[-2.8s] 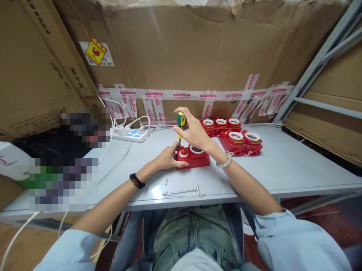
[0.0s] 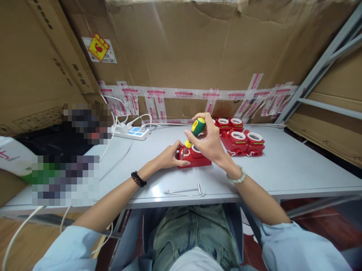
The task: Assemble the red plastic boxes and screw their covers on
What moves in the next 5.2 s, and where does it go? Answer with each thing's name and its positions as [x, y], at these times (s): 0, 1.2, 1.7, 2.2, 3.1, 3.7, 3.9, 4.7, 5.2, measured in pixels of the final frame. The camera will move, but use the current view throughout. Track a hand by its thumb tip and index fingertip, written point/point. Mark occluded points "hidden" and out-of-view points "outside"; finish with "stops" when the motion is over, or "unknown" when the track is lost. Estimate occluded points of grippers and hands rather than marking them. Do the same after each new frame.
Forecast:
green and yellow screwdriver: [195, 133] [182, 134] [184, 133] [183, 131] [182, 133] [182, 133] [185, 133] [185, 133] [188, 136]
left hand: [190, 163]/[185, 149] [189, 163]/[187, 150] [188, 158]/[186, 145] [182, 151]/[181, 153] [185, 152]/[183, 153] [184, 151]/[182, 153] [187, 154]/[183, 152] [190, 166]/[191, 150] [190, 167]/[189, 150]
right hand: [186, 132]/[193, 122] [181, 136]/[174, 119] [180, 134]/[176, 117] [182, 134]/[178, 113] [178, 140]/[175, 114] [177, 139]/[178, 116] [177, 137]/[181, 114] [182, 138]/[178, 116] [182, 135]/[181, 119]

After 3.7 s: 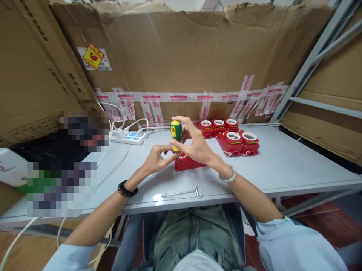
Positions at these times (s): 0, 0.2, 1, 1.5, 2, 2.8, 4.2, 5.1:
green and yellow screwdriver: [176, 136] [180, 136] [179, 136] [183, 139] [183, 139] [229, 158] [212, 182] [224, 170]
left hand: [179, 153]/[178, 155] [183, 156]/[179, 154] [186, 168]/[187, 153] [187, 169]/[185, 152] [186, 168]/[185, 151] [183, 178]/[184, 171] [201, 184]/[200, 184] [203, 171]/[203, 172]
right hand: [172, 143]/[172, 120] [171, 140]/[174, 118] [176, 141]/[171, 120] [176, 138]/[175, 123] [176, 142]/[179, 124] [213, 159]/[213, 154] [211, 185]/[207, 184] [213, 172]/[209, 168]

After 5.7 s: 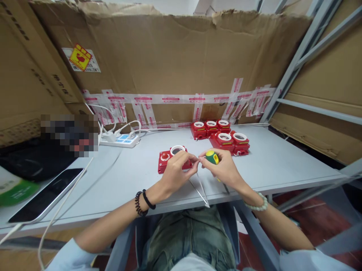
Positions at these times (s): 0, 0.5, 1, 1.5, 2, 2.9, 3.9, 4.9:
green and yellow screwdriver: [213, 160] [216, 142] [208, 140] [203, 146] [203, 146] [221, 135] [217, 136] [203, 154]
red plastic box with white ring: [173, 159] [176, 160] [174, 146] [176, 146] [175, 146] [177, 149] [191, 157] [170, 156]
metal T-shaped key with string: [200, 192] [191, 169] [191, 168] [193, 167] [192, 167] [196, 167] stops
left hand: [196, 161]/[198, 162] [185, 161]/[182, 143] [178, 153]/[170, 134] [180, 157]/[174, 137] [179, 157]/[174, 138] [182, 156]/[174, 138] [195, 165]/[195, 144] [178, 158]/[177, 139]
right hand: [199, 159]/[199, 159] [202, 141]/[202, 140] [194, 142]/[193, 139] [194, 147]/[191, 143] [191, 149]/[190, 145] [207, 127]/[209, 131] [208, 132]/[207, 132] [192, 149]/[190, 150]

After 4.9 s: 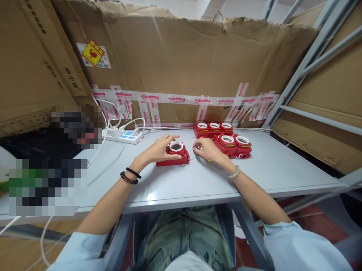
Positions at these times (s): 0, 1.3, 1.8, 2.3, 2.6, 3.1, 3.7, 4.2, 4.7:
green and yellow screwdriver: [206, 154] [207, 141] [204, 142] [204, 142] [206, 139] [203, 136] [202, 138] [203, 137] [207, 138]
red plastic box with white ring: [174, 154] [174, 154] [173, 154] [172, 153] [170, 149] [165, 146] stops
left hand: [181, 157]/[181, 138] [180, 162]/[180, 144] [180, 161]/[179, 144] [179, 161]/[178, 144] [176, 155]/[173, 140] [170, 150]/[167, 135] [168, 150]/[165, 134] [169, 150]/[166, 133] [171, 153]/[169, 136]
right hand: [195, 149]/[193, 150] [206, 135]/[209, 136] [204, 136]/[207, 137] [203, 138]/[206, 138] [205, 134]/[209, 135] [202, 132]/[205, 133] [202, 133]/[206, 133] [203, 135]/[209, 128] [211, 121]/[214, 122]

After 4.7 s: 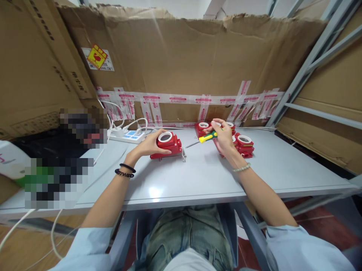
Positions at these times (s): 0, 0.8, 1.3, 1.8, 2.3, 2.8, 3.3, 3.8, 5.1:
green and yellow screwdriver: [207, 137] [201, 144] [196, 145] [197, 143] [195, 143] [197, 143] [201, 141] [188, 150] [207, 185]
red plastic box with white ring: [166, 145] [173, 138] [172, 138] [170, 137] [172, 136] [170, 139] [172, 137] [164, 133] [173, 142]
metal T-shaped key with string: [172, 157] [173, 155] [173, 155] [172, 154] [173, 154] [174, 155] [174, 155] [171, 157] [185, 184]
left hand: [172, 152]/[170, 135] [177, 150]/[173, 128] [176, 150]/[173, 130] [176, 147]/[172, 128] [176, 146]/[172, 128] [175, 146]/[170, 128] [177, 148]/[172, 129] [170, 142]/[164, 126] [177, 152]/[174, 134]
right hand: [211, 120]/[215, 121] [188, 142]/[188, 141] [188, 144]/[186, 145] [187, 140]/[187, 146] [190, 142]/[188, 144] [190, 141]/[186, 140] [189, 141]/[188, 144] [184, 150]/[182, 150] [201, 185]/[198, 189]

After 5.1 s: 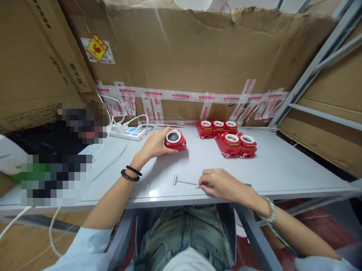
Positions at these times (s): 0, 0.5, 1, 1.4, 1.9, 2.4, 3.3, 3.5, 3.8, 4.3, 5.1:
green and yellow screwdriver: [209, 184] [225, 149] [204, 135] [204, 134] [204, 132] [195, 130] [199, 132] [199, 132] [201, 131] [200, 132] [196, 132]
red plastic box with white ring: [175, 141] [181, 154] [181, 156] [181, 156] [182, 156] [181, 156] [182, 159] stops
left hand: [179, 150]/[176, 132] [187, 163]/[187, 144] [190, 164]/[189, 146] [189, 164]/[188, 146] [189, 164]/[188, 147] [190, 164]/[188, 147] [202, 149]/[203, 147] [202, 151]/[199, 147] [202, 151]/[197, 144] [203, 152]/[199, 149] [204, 148]/[200, 136]
right hand: [203, 185]/[200, 188] [204, 140]/[205, 147] [202, 103]/[200, 117] [201, 103]/[198, 117] [200, 106]/[199, 117] [189, 122]/[193, 116] [191, 127]/[193, 122] [189, 128]/[194, 121] [188, 126]/[196, 122] [186, 128]/[193, 122] [185, 128]/[192, 128]

